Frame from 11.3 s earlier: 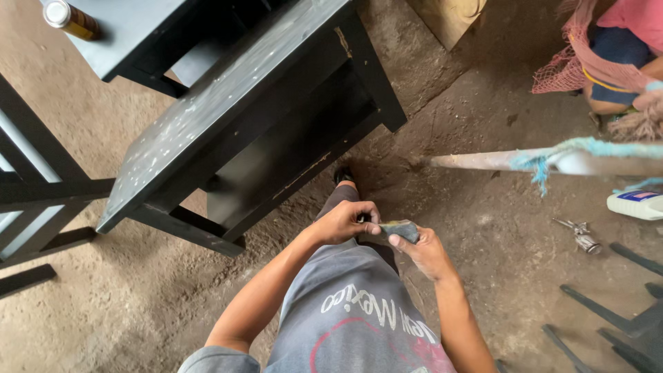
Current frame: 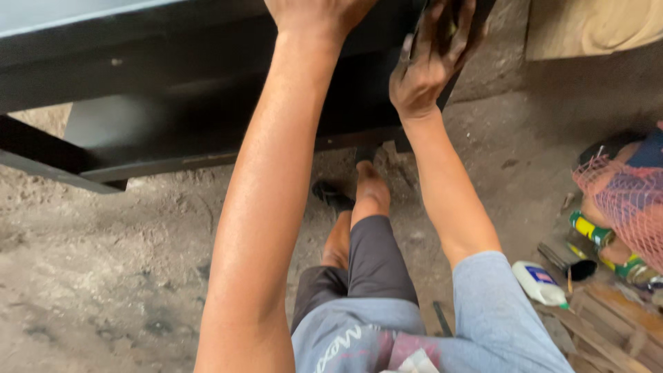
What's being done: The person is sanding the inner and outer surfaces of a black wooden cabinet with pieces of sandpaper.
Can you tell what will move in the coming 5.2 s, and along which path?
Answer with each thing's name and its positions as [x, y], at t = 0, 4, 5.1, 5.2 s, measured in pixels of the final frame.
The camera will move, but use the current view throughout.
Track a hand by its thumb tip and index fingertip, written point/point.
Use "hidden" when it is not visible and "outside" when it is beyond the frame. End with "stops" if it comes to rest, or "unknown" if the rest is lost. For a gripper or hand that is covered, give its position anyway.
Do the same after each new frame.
right hand: [413, 49]/[431, 19] [412, 12]/outside [392, 33]/[429, 31] [303, 52]/[354, 40]

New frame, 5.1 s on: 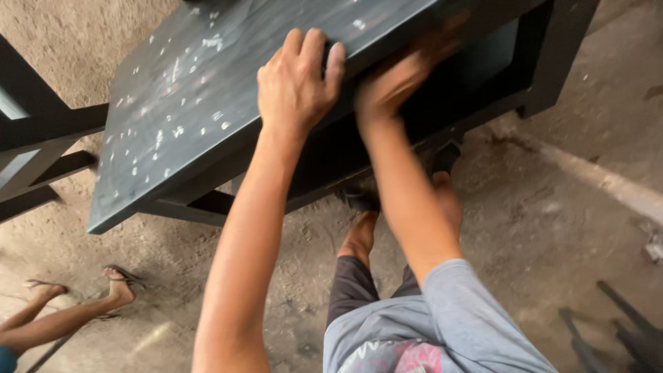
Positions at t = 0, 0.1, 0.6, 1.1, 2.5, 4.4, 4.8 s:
gray sandpaper sheet: hidden hidden hidden [405, 91] hidden [169, 196] [244, 161]
small dark sandpaper piece: [325, 56] [328, 54] [335, 72] [336, 87] hidden [181, 225] [175, 233]
left hand: [338, 48]/[318, 46] [343, 47]/[322, 48] [351, 61]/[330, 62] [347, 81]/[333, 77] [345, 102]/[328, 81] [189, 223]/[165, 212] [184, 220]/[150, 208]
right hand: [385, 50]/[424, 27] [317, 100]/[358, 68] [314, 114]/[351, 77] [395, 92]/[400, 80] [403, 94]/[414, 85] [192, 205]/[167, 194] [345, 105]/[346, 91]

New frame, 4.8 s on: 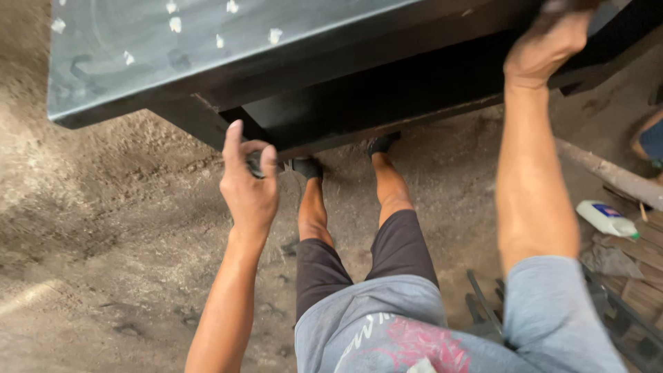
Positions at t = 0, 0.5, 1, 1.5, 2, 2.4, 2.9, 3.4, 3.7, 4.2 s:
gray sandpaper sheet: [336, 79] [495, 25] [479, 35] [463, 44] [446, 55] [427, 67] [448, 53] [585, 2] outside hidden
small dark sandpaper piece: [256, 163] [311, 116] [373, 64] [438, 8] [468, 2] outside outside hidden hidden hidden
left hand: [265, 147]/[226, 122] outside outside outside outside outside outside outside outside outside
right hand: [489, 17]/outside [466, 36]/[471, 23] [398, 47]/[413, 37] [402, 66]/[421, 44] [439, 52]/[448, 35] [421, 61]/[431, 41] [438, 66]/[445, 32] outside outside outside

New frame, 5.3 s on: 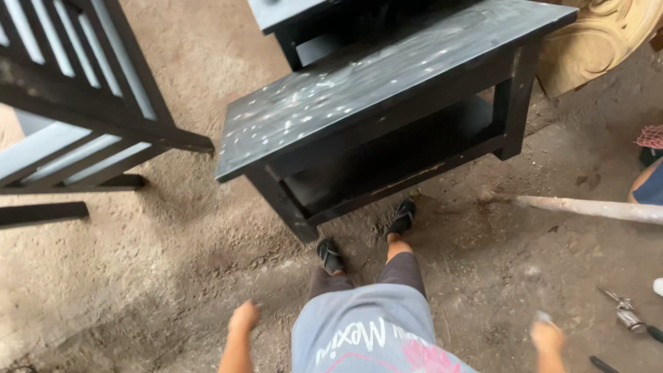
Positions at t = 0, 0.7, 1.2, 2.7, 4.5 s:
gray sandpaper sheet: [543, 319] [368, 326] outside [386, 292] [412, 212]
small dark sandpaper piece: hidden hidden [368, 364] [361, 270] hidden
left hand: [263, 301]/[255, 300] [329, 318]/[331, 296] outside [368, 271]/[367, 263] [366, 207]/[371, 202]
right hand: [526, 297]/[529, 299] [369, 334]/[365, 317] outside/[399, 371] [390, 296]/[384, 281] [412, 205]/[419, 204]

